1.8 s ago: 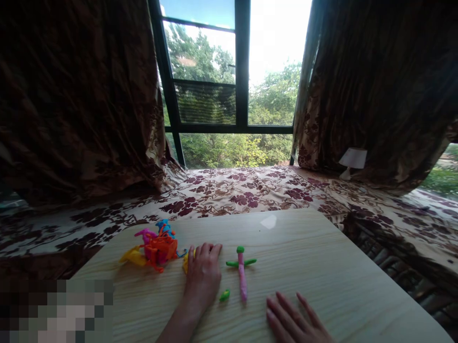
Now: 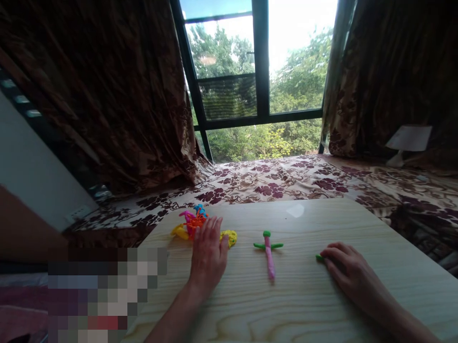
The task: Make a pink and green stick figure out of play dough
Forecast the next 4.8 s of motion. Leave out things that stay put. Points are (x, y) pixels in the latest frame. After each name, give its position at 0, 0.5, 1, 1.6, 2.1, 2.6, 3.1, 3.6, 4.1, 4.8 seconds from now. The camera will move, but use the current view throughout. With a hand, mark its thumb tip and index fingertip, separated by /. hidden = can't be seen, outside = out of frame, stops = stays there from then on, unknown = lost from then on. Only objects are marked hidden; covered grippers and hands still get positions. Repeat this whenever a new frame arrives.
left hand: (224, 238)/(222, 221) (233, 278)/(228, 248) (236, 292)/(229, 257) (238, 303)/(231, 266) (239, 307)/(233, 269) (241, 320)/(236, 278) (244, 321)/(239, 279) (243, 313)/(238, 273) (237, 276)/(230, 248) (244, 298)/(240, 262)

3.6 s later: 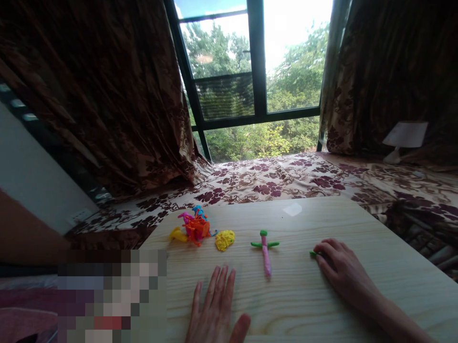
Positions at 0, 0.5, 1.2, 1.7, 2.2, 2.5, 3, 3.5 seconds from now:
left hand: (240, 311)/(234, 273) (233, 275)/(227, 249) (241, 296)/(236, 262) (243, 288)/(236, 256) (241, 266)/(233, 240) (245, 303)/(239, 268) (247, 298)/(243, 264) (224, 238)/(225, 226)

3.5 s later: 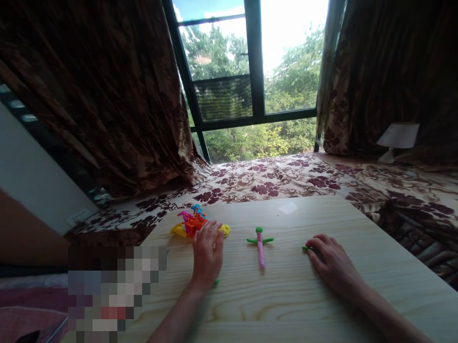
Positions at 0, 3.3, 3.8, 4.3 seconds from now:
green play dough piece: (215, 283) (190, 289) (193, 289) (195, 285)
left hand: (221, 232)/(222, 222) (202, 313)/(196, 282) (196, 320)/(191, 283) (199, 304)/(195, 276)

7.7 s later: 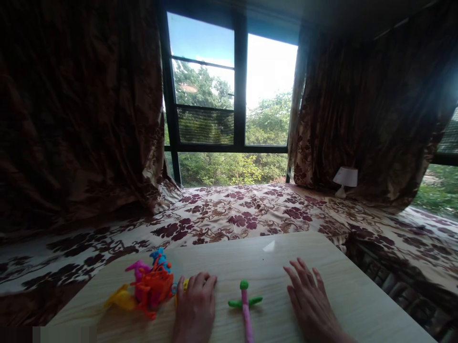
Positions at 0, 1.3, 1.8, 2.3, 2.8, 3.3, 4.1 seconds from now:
right hand: (293, 284)/(286, 264) (294, 283)/(284, 264) (294, 282)/(284, 264) (294, 282)/(283, 264) (296, 278)/(283, 262) (297, 274)/(283, 257) (300, 280)/(282, 265)

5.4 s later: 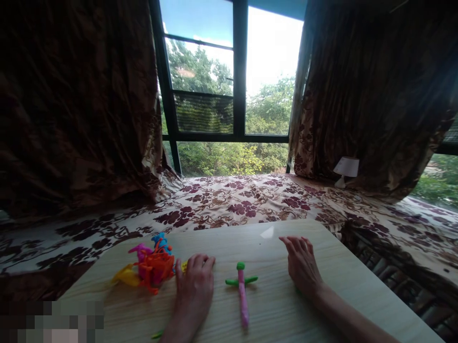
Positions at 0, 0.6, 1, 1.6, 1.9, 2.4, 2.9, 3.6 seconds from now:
green play dough piece: hidden hidden hidden hidden hidden hidden (306, 284) (262, 313)
left hand: (209, 270)/(217, 261) (210, 270)/(218, 260) (210, 269)/(218, 260) (209, 270)/(218, 261) (209, 270)/(218, 261) (210, 270)/(218, 260) (218, 260)/(222, 252) (203, 260)/(206, 253)
right hand: (293, 254)/(279, 241) (288, 259)/(274, 249) (288, 260)/(273, 249) (288, 256)/(275, 243) (287, 260)/(272, 247) (285, 257)/(272, 246) (306, 265)/(304, 269) (259, 306)/(256, 311)

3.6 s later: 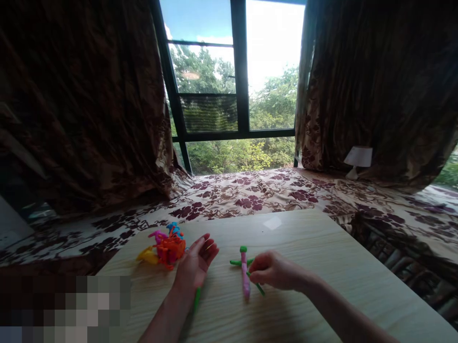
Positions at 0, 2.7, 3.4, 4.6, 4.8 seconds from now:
pink and green play dough stick figure: (245, 272) (245, 272) (245, 272) (242, 228) (236, 232)
green play dough piece: (197, 299) (214, 297) hidden hidden hidden
green play dough piece: (258, 285) (275, 277) (269, 282) (258, 237) (258, 253)
left hand: (207, 242)/(210, 236) (225, 324)/(217, 292) (237, 285)/(242, 284) (244, 237)/(248, 232) (242, 238)/(245, 234)
right hand: (255, 279)/(253, 284) (271, 271)/(268, 273) (268, 276)/(266, 284) (255, 231)/(254, 234) (253, 244)/(252, 249)

